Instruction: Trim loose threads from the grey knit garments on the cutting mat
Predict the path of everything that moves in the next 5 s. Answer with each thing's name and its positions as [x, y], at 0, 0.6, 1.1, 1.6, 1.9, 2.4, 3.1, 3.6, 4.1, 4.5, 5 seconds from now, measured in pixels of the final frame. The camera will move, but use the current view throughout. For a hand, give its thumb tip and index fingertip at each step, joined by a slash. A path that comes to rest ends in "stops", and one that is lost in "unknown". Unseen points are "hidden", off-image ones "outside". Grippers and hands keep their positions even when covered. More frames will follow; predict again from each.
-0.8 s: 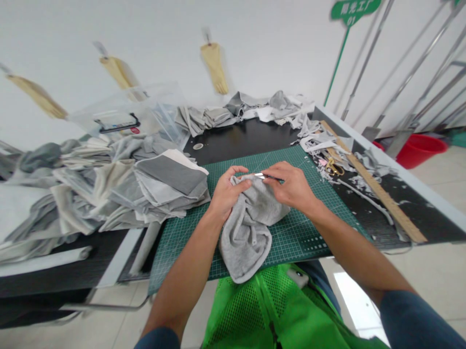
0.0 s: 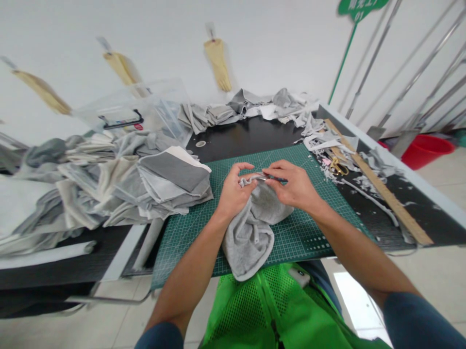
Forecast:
left hand: [264, 180]/[252, 169] [264, 181]/[253, 169] [263, 182]/[253, 169] [261, 177]/[252, 170] [259, 179]/[253, 179] [254, 177]/[242, 173] [257, 179]/[247, 172] stops

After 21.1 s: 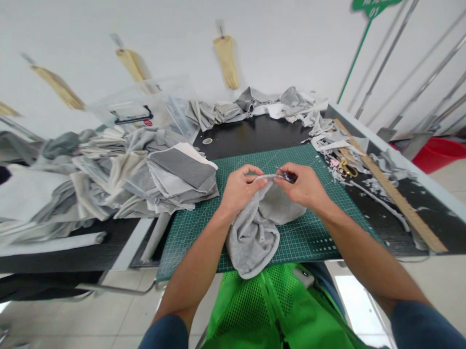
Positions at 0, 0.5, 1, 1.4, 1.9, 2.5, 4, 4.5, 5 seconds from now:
left hand: [271, 182]/[263, 177] [262, 196]/[261, 193] [257, 190]/[253, 176] [254, 196]/[249, 193] [252, 178]/[243, 176] [265, 183]/[254, 177] [267, 180]/[259, 166] stops
right hand: [275, 181]/[278, 180] [283, 174]/[283, 175] [283, 174]/[282, 177] [282, 176]/[284, 179] [274, 182]/[277, 185] [273, 176]/[274, 181] [275, 177]/[271, 172] stops

